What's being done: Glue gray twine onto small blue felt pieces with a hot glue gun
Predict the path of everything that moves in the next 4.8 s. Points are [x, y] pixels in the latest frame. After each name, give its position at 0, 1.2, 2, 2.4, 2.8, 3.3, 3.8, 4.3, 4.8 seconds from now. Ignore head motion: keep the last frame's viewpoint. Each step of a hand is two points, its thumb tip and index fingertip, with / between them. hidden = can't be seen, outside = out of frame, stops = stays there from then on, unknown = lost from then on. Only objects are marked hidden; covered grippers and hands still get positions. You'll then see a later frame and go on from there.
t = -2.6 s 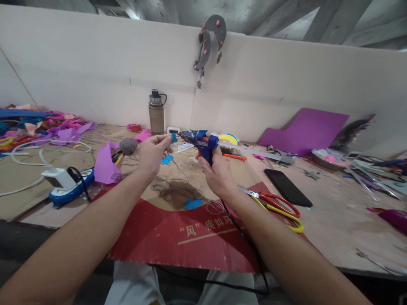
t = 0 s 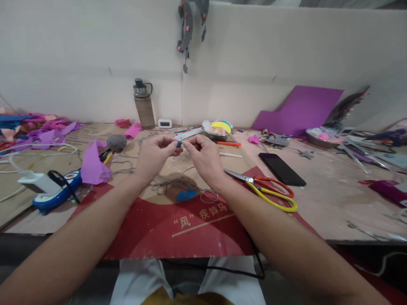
left hand: [180, 141]/[179, 144] [183, 144]/[181, 146] [180, 143]/[178, 146] [181, 144]/[180, 147] [184, 145]/[183, 145] [185, 147]/[184, 150] [180, 142]/[177, 146] stops

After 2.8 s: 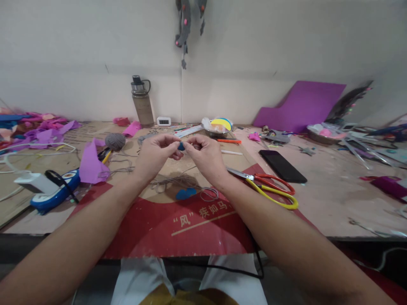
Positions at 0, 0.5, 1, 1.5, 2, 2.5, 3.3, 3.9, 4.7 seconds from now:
gray twine strand: [173, 182] [172, 183] [173, 181] [174, 178] stops
left hand: [183, 143]/[182, 143] [183, 145]/[183, 148] [179, 140]/[176, 144] [179, 140]/[176, 143] [178, 141]/[178, 144] [181, 142]/[181, 144] [179, 142]/[177, 147] [181, 142]/[179, 149] [182, 146]/[181, 151]

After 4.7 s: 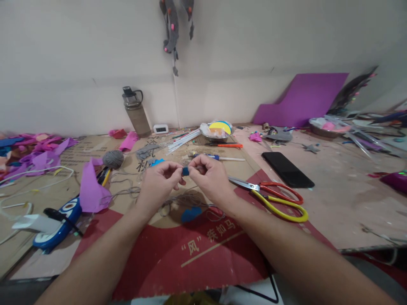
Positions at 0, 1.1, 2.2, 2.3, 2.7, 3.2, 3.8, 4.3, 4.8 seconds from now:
blue hot glue gun: [213, 158] [213, 158] [213, 158] [213, 158] [213, 158] [213, 158] [213, 158] [208, 159] [208, 139]
small blue felt piece: [185, 171] [184, 173] [183, 170] [183, 171] [179, 168] [170, 160] [133, 142] [163, 152] [159, 150]
gray twine strand: [179, 202] [177, 203] [177, 203] [177, 203] [176, 203] [174, 202] [172, 201] [172, 204] [171, 204]
left hand: [184, 168]/[183, 173] [184, 173]/[184, 173] [183, 169]/[181, 170] [183, 170]/[181, 172] [176, 165]/[175, 169] [169, 156]/[164, 158] [133, 144]/[133, 143] [159, 150]/[157, 151] [155, 150]/[155, 151]
right hand: [190, 169]/[191, 172] [190, 172]/[189, 174] [188, 169]/[188, 173] [187, 169]/[187, 173] [185, 169]/[186, 167] [180, 179]/[176, 184] [182, 169]/[184, 176] [211, 169]/[211, 169] [204, 154]/[207, 147]

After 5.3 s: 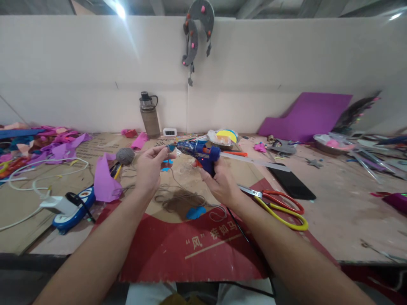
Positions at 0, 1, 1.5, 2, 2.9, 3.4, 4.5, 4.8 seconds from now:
blue hot glue gun: [203, 153] [200, 156] [200, 156] [200, 157] [213, 161] [226, 169] stops
small blue felt piece: [171, 147] [171, 149] [170, 148] [171, 149] [179, 153] [183, 158] [186, 161] [186, 161]
left hand: [170, 147]/[167, 149] [170, 149]/[169, 149] [170, 148]/[168, 149] [169, 148]/[168, 149] [175, 155]/[176, 155] [179, 160]/[180, 159] [186, 158]/[184, 161] [186, 159]/[184, 160]
right hand: [201, 168]/[198, 161] [198, 169]/[195, 164] [198, 169]/[195, 164] [198, 168]/[194, 165] [212, 169]/[218, 170] [184, 162]/[193, 156] [191, 161]/[192, 166] [191, 160]/[192, 166]

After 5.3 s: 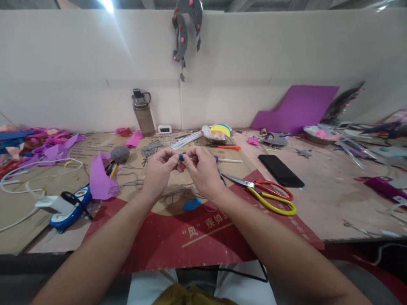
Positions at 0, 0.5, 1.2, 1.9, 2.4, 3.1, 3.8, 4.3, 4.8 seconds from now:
small blue felt piece: [181, 158] [183, 158] [182, 161] [186, 162] [168, 150] [114, 135] [179, 155] [184, 162] [186, 164]
left hand: [180, 156]/[178, 157] [183, 156]/[180, 157] [182, 157]/[180, 161] [187, 160]/[186, 162] [165, 149]/[165, 152] [116, 136]/[115, 138] [177, 154]/[175, 156] [184, 162]/[182, 162] [187, 162]/[184, 164]
right hand: [186, 155]/[188, 160] [187, 155]/[185, 158] [185, 160]/[184, 163] [189, 160]/[189, 164] [185, 164]/[182, 168] [192, 167]/[185, 170] [194, 158]/[191, 156] [185, 158]/[188, 163] [186, 161]/[191, 165]

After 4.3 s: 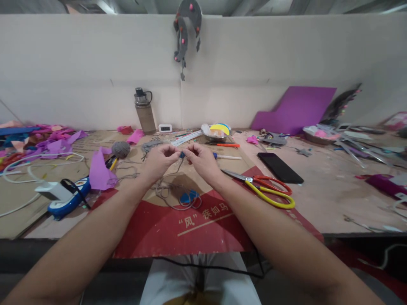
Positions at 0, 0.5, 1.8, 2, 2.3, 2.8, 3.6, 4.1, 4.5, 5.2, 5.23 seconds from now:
blue hot glue gun: [214, 155] [214, 155] [214, 155] [214, 155] [214, 155] [214, 155] [206, 158] [208, 140] [202, 135] [191, 141] [191, 141]
small blue felt piece: [182, 154] [183, 156] [184, 153] [180, 151] [177, 147] [150, 130] [162, 138] [166, 141] stops
left hand: [181, 154]/[180, 155] [184, 153]/[181, 156] [183, 151]/[182, 153] [179, 149]/[179, 152] [175, 148]/[176, 149] [146, 128]/[148, 129] [159, 137]/[159, 138] [166, 142]/[165, 142] [165, 142]/[164, 141] stops
right hand: [183, 149]/[185, 155] [183, 153]/[188, 157] [184, 152]/[187, 155] [179, 157]/[182, 155] [180, 156]/[181, 157] [179, 162]/[178, 167] [204, 164]/[212, 165] [208, 152]/[210, 150] [199, 150]/[204, 141] [190, 153]/[187, 144] [190, 153]/[187, 144]

